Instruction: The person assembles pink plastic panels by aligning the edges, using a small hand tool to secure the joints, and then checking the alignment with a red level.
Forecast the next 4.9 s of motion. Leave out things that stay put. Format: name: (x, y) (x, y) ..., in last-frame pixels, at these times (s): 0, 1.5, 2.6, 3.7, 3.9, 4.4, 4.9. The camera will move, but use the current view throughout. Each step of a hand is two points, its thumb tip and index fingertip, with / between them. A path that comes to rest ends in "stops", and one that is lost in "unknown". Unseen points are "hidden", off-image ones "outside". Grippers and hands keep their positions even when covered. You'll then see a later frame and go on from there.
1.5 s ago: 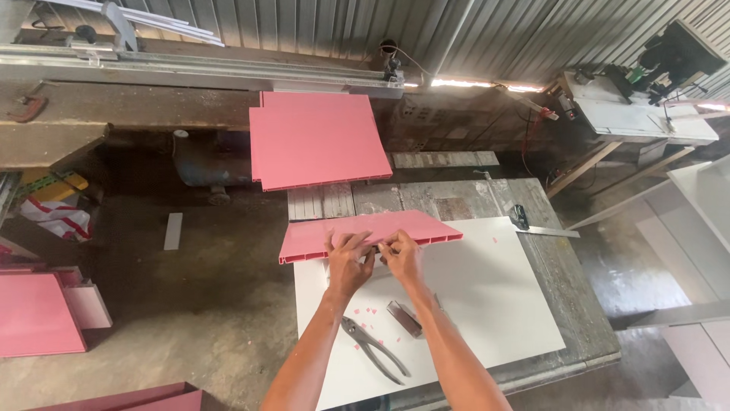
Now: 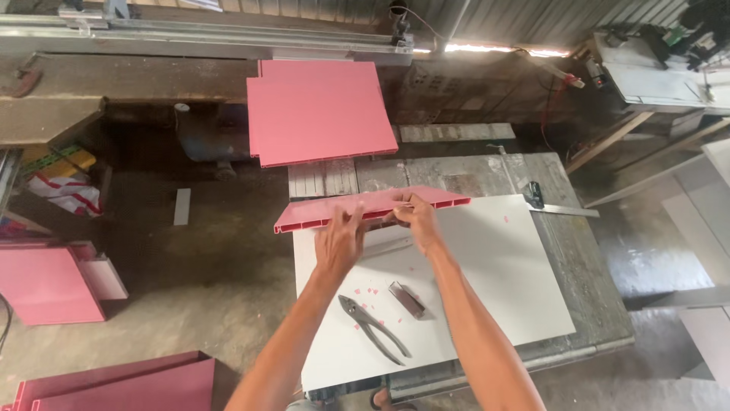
pink hollow plastic panel: (371, 207) (354, 173) (364, 169) stops
silver utility knife: hidden (446, 133) (399, 116) (418, 123) (420, 123) (418, 123) (422, 129)
left hand: (363, 224)/(364, 205) (350, 164)/(348, 149) (356, 160)/(351, 151) (353, 156)/(349, 150) stops
right hand: (394, 209)/(392, 198) (411, 152)/(387, 140) (373, 143)/(375, 141) (384, 144)/(367, 136) stops

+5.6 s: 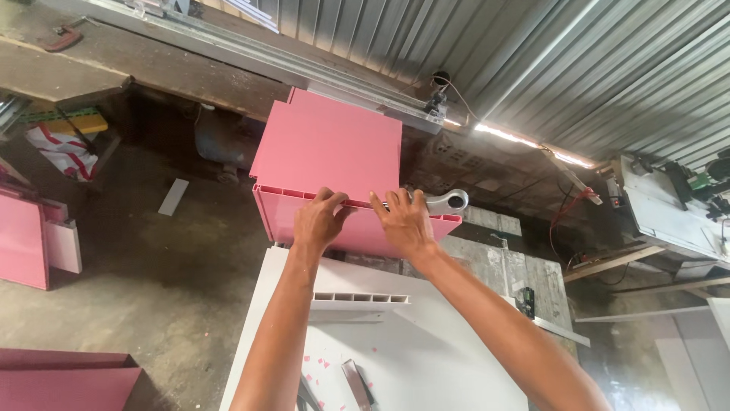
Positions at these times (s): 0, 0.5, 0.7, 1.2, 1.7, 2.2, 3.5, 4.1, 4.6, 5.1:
pink hollow plastic panel: (358, 225) (358, 225) (358, 225) (357, 231) (362, 234) (365, 238) (346, 254) (362, 280) (357, 279) (352, 273)
silver utility knife: (428, 204) (431, 210) (432, 211) (448, 229) (433, 385) (427, 385) (387, 401) (409, 357) (427, 334) (426, 320)
left hand: (351, 211)/(348, 203) (350, 212)/(347, 202) (352, 212)/(349, 204) (351, 218)/(349, 204) (355, 225)/(357, 220) (359, 222)/(369, 219) (341, 259)/(327, 255) (368, 314)/(366, 288) (359, 300)/(366, 292) (364, 301)/(369, 290)
right hand: (387, 212)/(372, 197) (389, 212)/(374, 196) (396, 213)/(375, 196) (428, 213)/(430, 182) (424, 379)/(433, 366) (416, 388)/(429, 369) (395, 360)/(385, 350) (394, 336)/(391, 321) (396, 313)/(397, 291) (392, 299)/(390, 287)

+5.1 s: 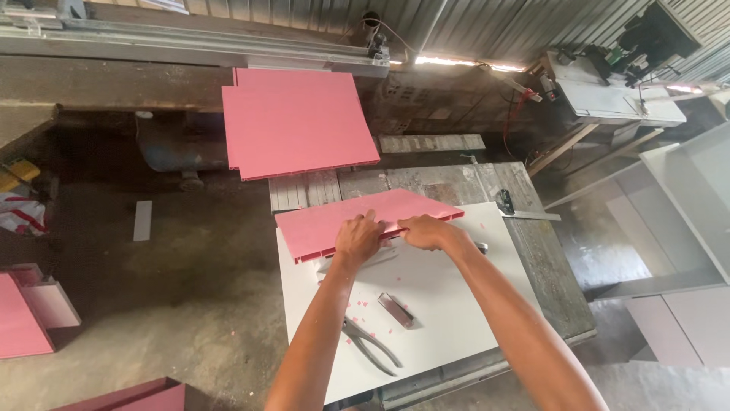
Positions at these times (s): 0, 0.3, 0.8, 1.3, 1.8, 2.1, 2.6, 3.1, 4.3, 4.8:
silver utility knife: (439, 237) (439, 233) (431, 232) (435, 227) (435, 232) (437, 233) (434, 237) (430, 238) (465, 300) (457, 314)
right hand: (407, 230)/(399, 222) (401, 231)/(397, 228) (398, 237)/(392, 225) (395, 228)/(393, 225) (398, 231)/(395, 224) (403, 232)/(398, 225) (406, 237)/(396, 223) (398, 235)/(392, 223) (448, 278)/(450, 257) (435, 297)/(443, 276)

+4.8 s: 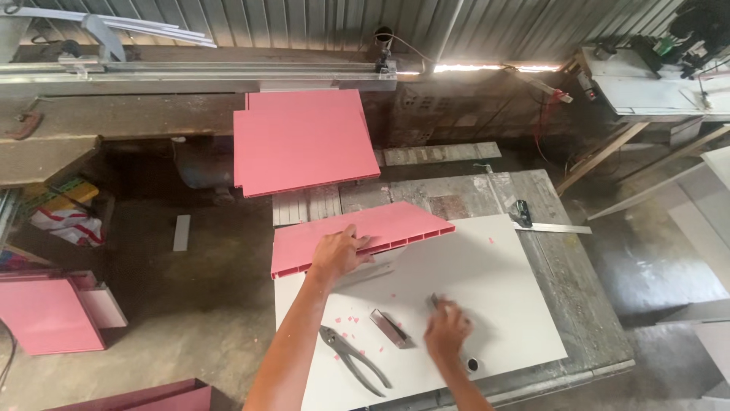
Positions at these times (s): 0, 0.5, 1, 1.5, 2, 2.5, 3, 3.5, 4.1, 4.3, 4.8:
small brown and metal rectangular tool: (390, 329) (390, 335) (392, 259) (390, 255) (379, 248) (381, 247) (374, 244) stops
left hand: (376, 260)/(375, 236) (375, 261)/(370, 235) (373, 258)/(371, 239) (370, 256)/(370, 239) (363, 253)/(361, 247) (368, 258)/(360, 247) (368, 254)/(359, 243) (364, 256)/(359, 246) (361, 258)/(358, 247) (367, 255)/(362, 244) (371, 257)/(367, 243)
right hand: (433, 316)/(441, 294) (398, 336)/(398, 340) (405, 268)/(394, 254) (387, 263)/(380, 252) (392, 253)/(384, 257) (398, 252)/(396, 257) (390, 252)/(386, 259) stops

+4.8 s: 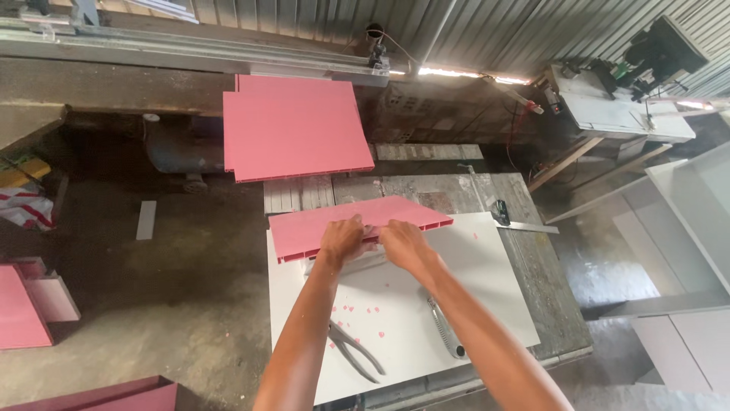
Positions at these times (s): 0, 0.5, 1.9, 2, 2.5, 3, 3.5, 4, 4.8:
pink hollow plastic panel: (358, 223) (358, 223) (358, 219) (355, 212) (355, 56) (335, 126) (351, 167) (338, 207) (348, 216)
small brown and metal rectangular tool: (378, 233) (375, 234) (454, 312) stops
left hand: (373, 245)/(368, 232) (367, 241)/(361, 232) (364, 226)/(357, 218) (364, 217)/(354, 215) (269, 97)/(260, 120) (272, 207)/(302, 194) (268, 218)/(226, 213) (305, 218)/(299, 203) (321, 231)/(318, 226)
right hand: (393, 241)/(389, 249) (390, 242)/(385, 248) (450, 315)/(456, 316) (450, 315)/(460, 314) (455, 273)/(470, 260) (456, 171)/(472, 140) (449, 172)/(458, 170) (407, 198)/(408, 195) (425, 279)/(436, 260)

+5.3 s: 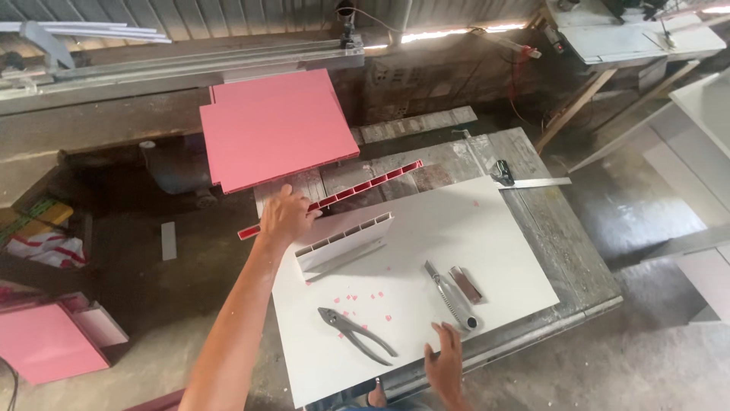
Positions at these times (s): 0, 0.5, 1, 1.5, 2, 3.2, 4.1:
metal pliers: (352, 332) (352, 332) (352, 328) (360, 318) (372, 314) (359, 191) (336, 188)
left hand: (323, 214)/(300, 214) (314, 219)/(294, 216) (313, 209)/(294, 208) (318, 212)/(297, 206) (312, 199)/(302, 173) (322, 204)/(313, 201) (322, 204)/(312, 200)
right hand: (427, 342)/(433, 323) (363, 369)/(369, 324) (365, 364)/(371, 327) (368, 345)/(373, 322) (372, 352)/(380, 343) (398, 195)/(383, 189) (359, 184)/(352, 168)

